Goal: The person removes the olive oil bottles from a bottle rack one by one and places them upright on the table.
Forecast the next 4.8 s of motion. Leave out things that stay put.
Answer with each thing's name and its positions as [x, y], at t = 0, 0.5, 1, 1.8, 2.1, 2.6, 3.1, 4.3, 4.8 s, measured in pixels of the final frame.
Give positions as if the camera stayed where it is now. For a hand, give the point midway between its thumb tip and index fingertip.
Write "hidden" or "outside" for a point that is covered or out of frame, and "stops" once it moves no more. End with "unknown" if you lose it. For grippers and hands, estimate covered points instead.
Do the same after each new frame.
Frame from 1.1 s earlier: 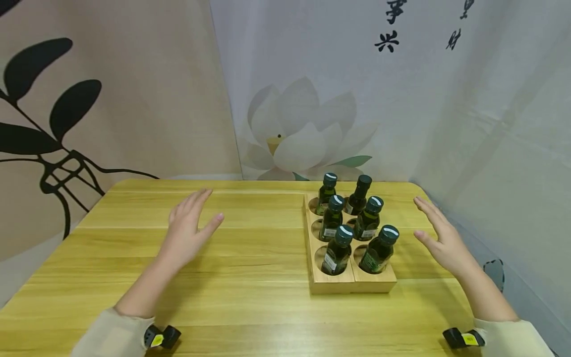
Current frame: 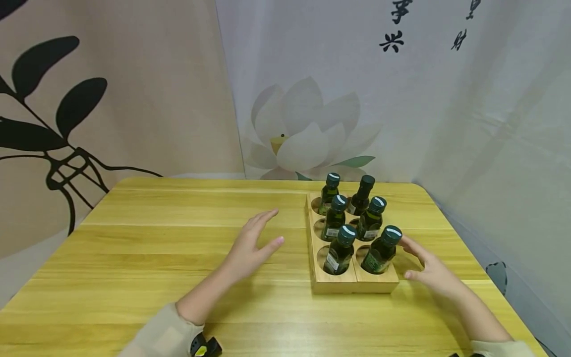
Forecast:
small dark green olive oil bottle: [340, 253] [340, 253] [340, 253] [340, 253] [340, 253] [340, 253] [337, 247] [300, 198] [295, 181]
left hand: [276, 223] [302, 223] [327, 227] [341, 232] [343, 233] [343, 233] [341, 224] [300, 171] [293, 154]

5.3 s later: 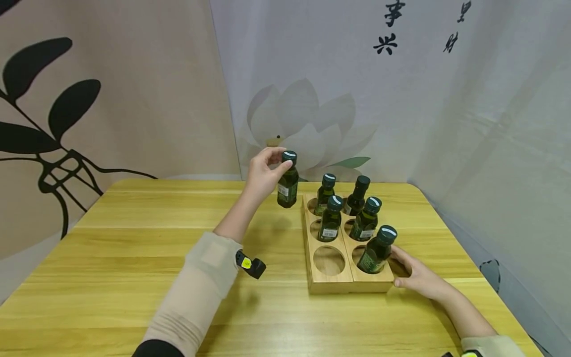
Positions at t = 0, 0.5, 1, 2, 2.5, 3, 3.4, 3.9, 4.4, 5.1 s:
small dark green olive oil bottle: [287, 182] [284, 194] [284, 201] stops
left hand: [285, 157] [280, 171] [281, 179] [291, 167] [323, 182] [350, 204] [368, 220] [380, 230] [384, 232] [386, 219]

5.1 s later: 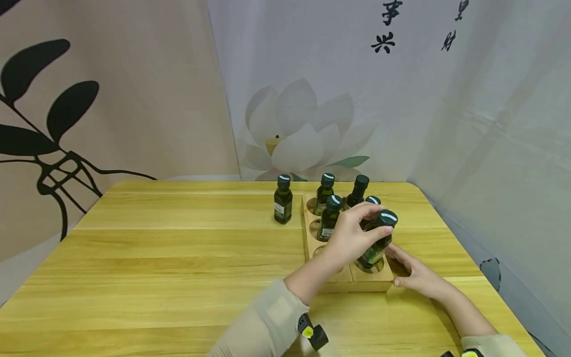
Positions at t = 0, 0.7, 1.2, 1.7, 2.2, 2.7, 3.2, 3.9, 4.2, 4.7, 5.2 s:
small dark green olive oil bottle: [377, 242] [363, 229] [330, 219] [294, 206] [269, 189] [260, 179] [258, 186] [258, 200] stops
left hand: [385, 219] [371, 201] [336, 193] [296, 178] [268, 161] [258, 151] [256, 162] [254, 178] [253, 178] [261, 163] [301, 180]

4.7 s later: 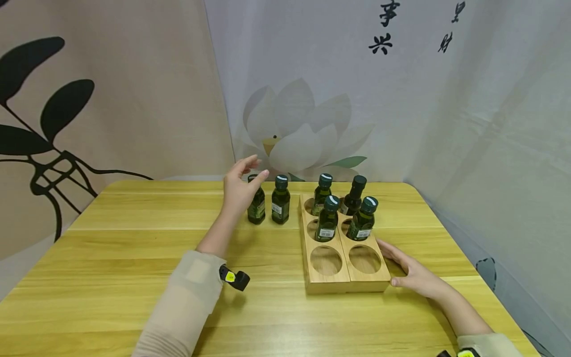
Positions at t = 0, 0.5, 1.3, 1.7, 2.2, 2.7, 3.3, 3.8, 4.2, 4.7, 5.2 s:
small dark green olive oil bottle: [327, 221] [327, 221] [327, 221] [327, 222] [328, 220] [329, 212] [319, 208] [296, 203] [277, 202] [248, 197] [230, 189]
left hand: [259, 163] [299, 180] [328, 198] [330, 200] [331, 198] [334, 188] [323, 182] [298, 175] [276, 173] [244, 168] [225, 160]

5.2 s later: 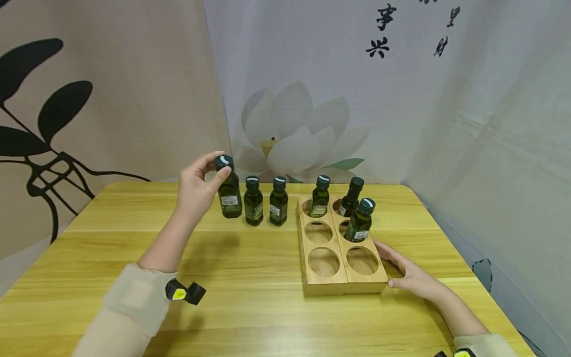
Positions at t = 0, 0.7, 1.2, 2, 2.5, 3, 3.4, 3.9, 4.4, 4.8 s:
small dark green olive oil bottle: [228, 190] [221, 184] [223, 193] [226, 204] stops
left hand: [224, 161] [214, 156] [218, 167] [220, 180] [217, 171] [244, 165] [279, 175] [316, 190] [347, 202] [356, 203]

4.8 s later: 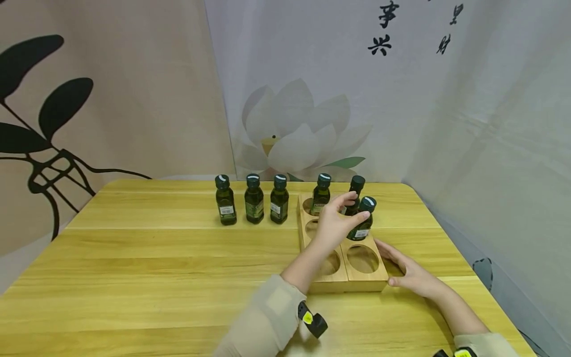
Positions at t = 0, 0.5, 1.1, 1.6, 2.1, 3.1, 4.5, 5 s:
small dark green olive oil bottle: [361, 221] [363, 221] [365, 219] [365, 214] [361, 206] [309, 190] [281, 217] [280, 224]
left hand: [357, 202] [364, 200] [369, 201] [371, 191] [367, 179] [312, 161] [280, 193] [279, 201]

